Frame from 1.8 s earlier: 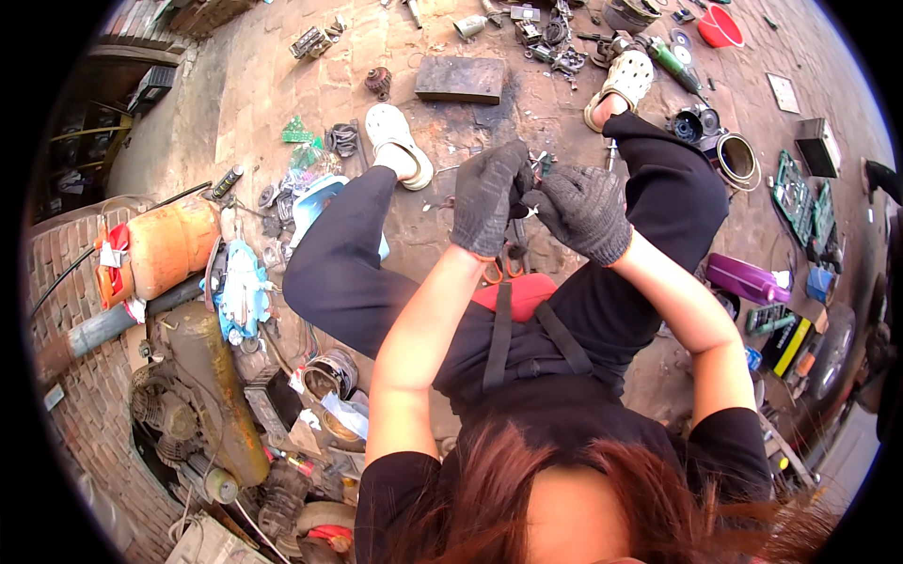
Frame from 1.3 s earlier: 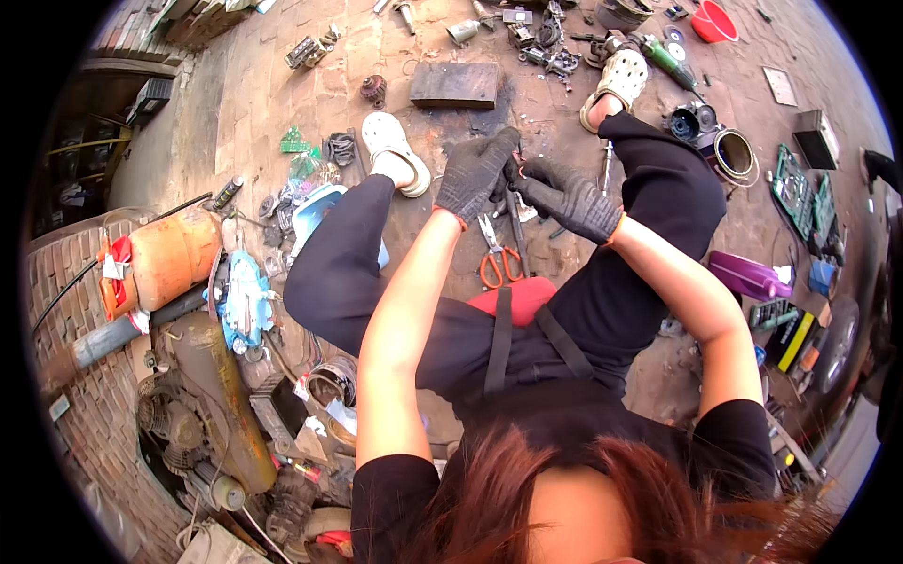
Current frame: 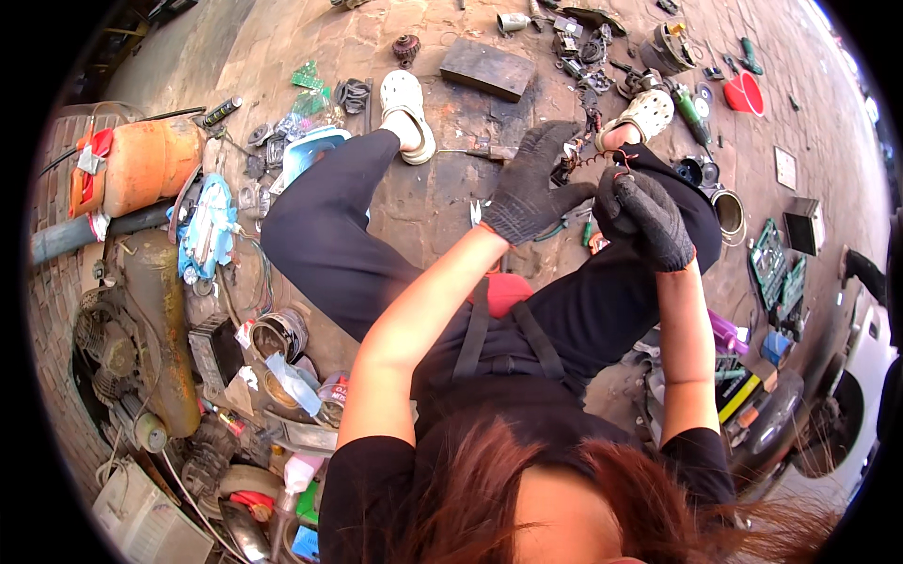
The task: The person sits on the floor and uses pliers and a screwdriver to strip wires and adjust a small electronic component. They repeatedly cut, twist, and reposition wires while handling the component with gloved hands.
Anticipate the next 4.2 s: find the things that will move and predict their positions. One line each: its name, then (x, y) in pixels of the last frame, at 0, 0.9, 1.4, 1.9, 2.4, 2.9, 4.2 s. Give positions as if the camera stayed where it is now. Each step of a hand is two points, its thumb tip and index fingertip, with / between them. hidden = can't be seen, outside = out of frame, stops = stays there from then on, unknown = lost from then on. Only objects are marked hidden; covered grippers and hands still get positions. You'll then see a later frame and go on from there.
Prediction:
black motor brush holder with copper coil and cable: (576, 155) (546, 146) (527, 128) (538, 129) (536, 153) (568, 154) (562, 148)
left hand: (590, 188)/(575, 126) (537, 161)/(535, 133) (526, 140)/(522, 132) (544, 137)/(543, 127) (541, 159)/(544, 154) (569, 166)/(568, 159) (578, 162)/(562, 152)
right hand: (618, 183)/(608, 209) (687, 144)/(674, 169) (739, 112)/(667, 109) (802, 91)/(724, 46) (788, 148)/(747, 83) (642, 104)/(637, 89) (632, 108)/(614, 125)

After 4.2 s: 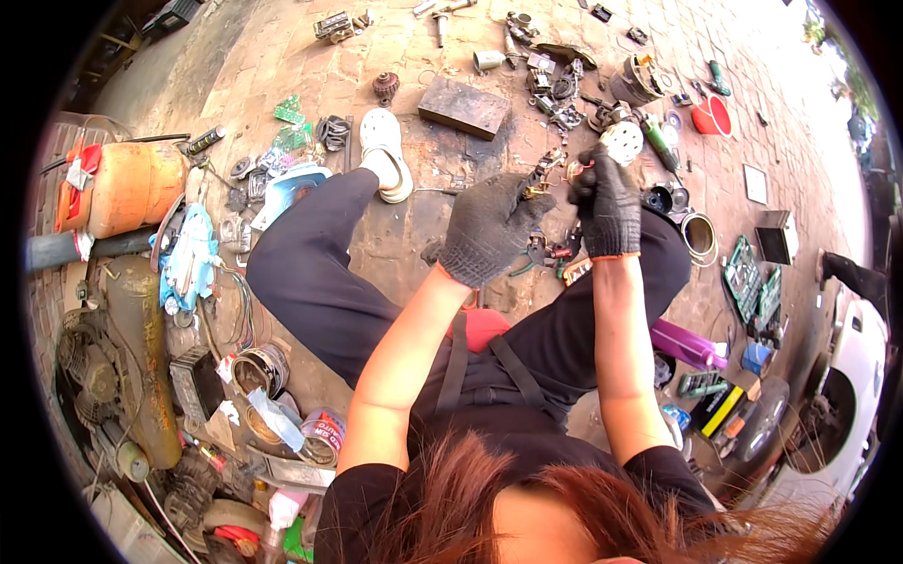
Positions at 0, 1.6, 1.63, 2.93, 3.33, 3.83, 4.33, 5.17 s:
black motor brush holder with copper coil and cable: (539, 186) (459, 155) (458, 154) (469, 206) (468, 207) (485, 194) (541, 216) (564, 224)
left hand: (553, 200)/(538, 190) (464, 164)/(467, 161) (462, 165)/(465, 162) (475, 213)/(471, 214) (476, 212)/(472, 214) (451, 186)/(490, 180) (497, 197)/(543, 185) (540, 208)/(571, 191)
right hand: (605, 145)/(588, 162) (603, 158)/(594, 160) (599, 157)/(590, 160) (435, 112)/(447, 109) (398, 100)/(409, 100) (516, 182)/(503, 178) (551, 241)/(555, 205) (573, 246)/(598, 202)

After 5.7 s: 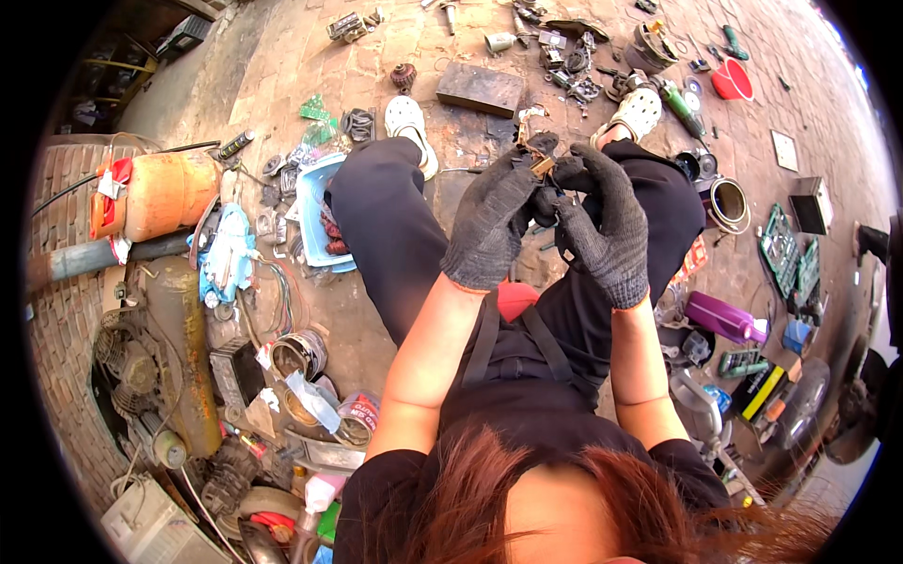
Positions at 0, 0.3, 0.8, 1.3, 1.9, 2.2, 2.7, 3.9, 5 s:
left hand: (527, 172)/(547, 143) (536, 178)/(554, 152) (540, 180)/(540, 154) (549, 190)/(541, 152) (557, 198)/(549, 162) (540, 185)/(541, 171) (506, 162)/(521, 164) (541, 190)/(546, 171) (542, 192)/(545, 176)
right hand: (562, 199)/(581, 151) (567, 200)/(581, 155) (573, 186)/(572, 161) (570, 182)/(566, 166) (581, 170)/(573, 157) (604, 171)/(601, 137) (594, 198)/(608, 165) (608, 181)/(597, 171) (595, 191)/(594, 175)

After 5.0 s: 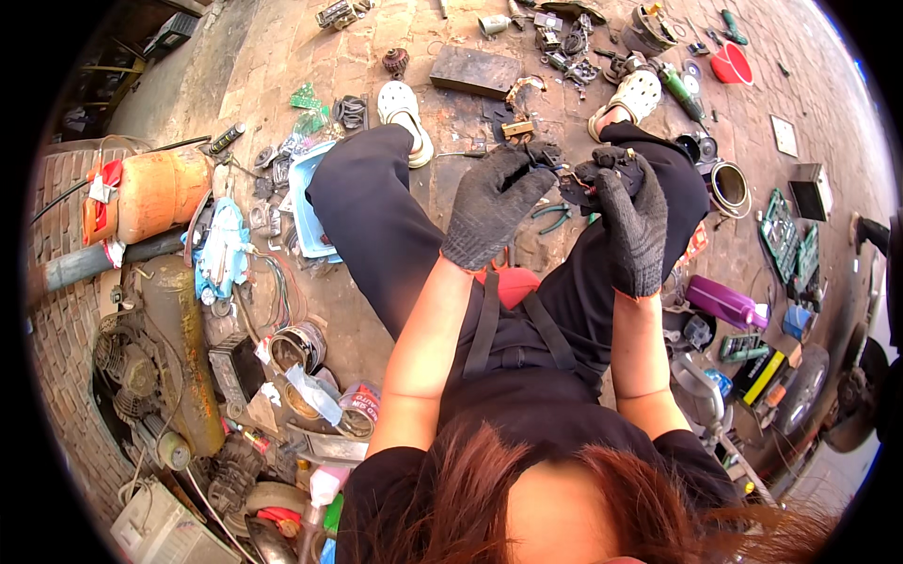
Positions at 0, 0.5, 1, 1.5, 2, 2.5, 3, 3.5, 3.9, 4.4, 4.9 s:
left hand: (544, 176)/(547, 159) (541, 175)/(546, 161) (541, 183)/(542, 159) (543, 170)/(544, 159) (539, 165)/(540, 160) (553, 172)/(551, 158) (544, 171)/(544, 158) (531, 160)/(535, 152) (533, 164)/(537, 157) (534, 163)/(533, 147) (511, 159)/(506, 155)
right hand: (600, 175)/(597, 158) (590, 186)/(603, 157) (574, 197)/(570, 176) (568, 173)/(568, 160) (562, 174)/(560, 165) (577, 182)/(574, 153) (603, 156)/(576, 160) (595, 168)/(568, 157) (581, 182)/(571, 157) (570, 197)/(562, 172) (603, 147)/(584, 146)

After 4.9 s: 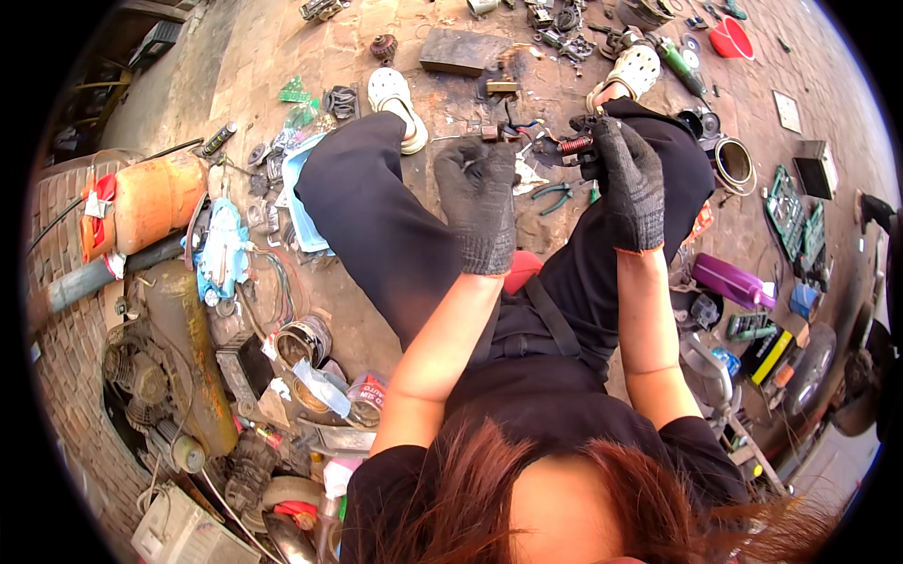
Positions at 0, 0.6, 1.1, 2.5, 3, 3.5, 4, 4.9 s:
black motor brush holder with copper coil and cable: (567, 147) (520, 178) (511, 163) (580, 154) (564, 171) (540, 166) (550, 152) (540, 159)
left hand: (502, 143)/(498, 139) (485, 135)/(512, 154) (507, 137)/(502, 162) (512, 211)/(513, 191) (566, 191)/(565, 181) (531, 182)/(536, 168) (528, 140)/(527, 163) (534, 183)/(537, 164)
right hand: (600, 126)/(580, 125) (547, 165)/(538, 162) (527, 153)/(512, 187) (593, 144)/(604, 183) (584, 171)/(581, 198) (555, 165)/(547, 201) (580, 150)/(575, 145) (550, 171)/(539, 171)

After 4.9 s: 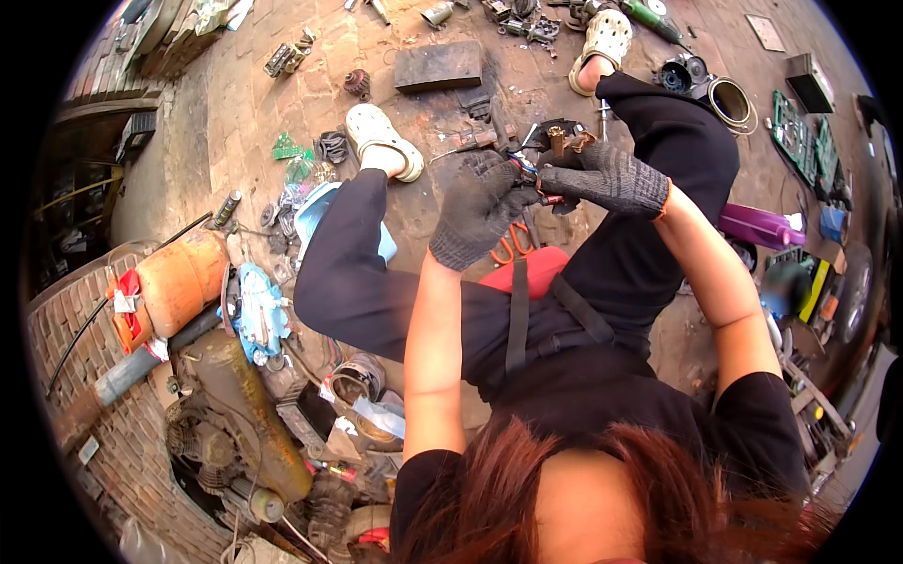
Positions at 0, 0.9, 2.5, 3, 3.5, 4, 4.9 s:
black motor brush holder with copper coil and cable: (533, 166) (490, 177) (480, 169) (497, 184) (505, 174) (506, 159) (411, 147)
left hand: (533, 193)/(531, 173) (503, 204)/(495, 192) (494, 182)/(486, 161) (483, 175)/(491, 162) (477, 175)/(498, 167) (478, 169)/(497, 163) (431, 141)/(425, 145)
right hand: (545, 177)/(537, 176) (579, 99)/(572, 112) (506, 197)/(513, 204) (508, 225)/(506, 206) (525, 199)/(530, 195) (545, 138)/(541, 147) (548, 131)/(552, 136)

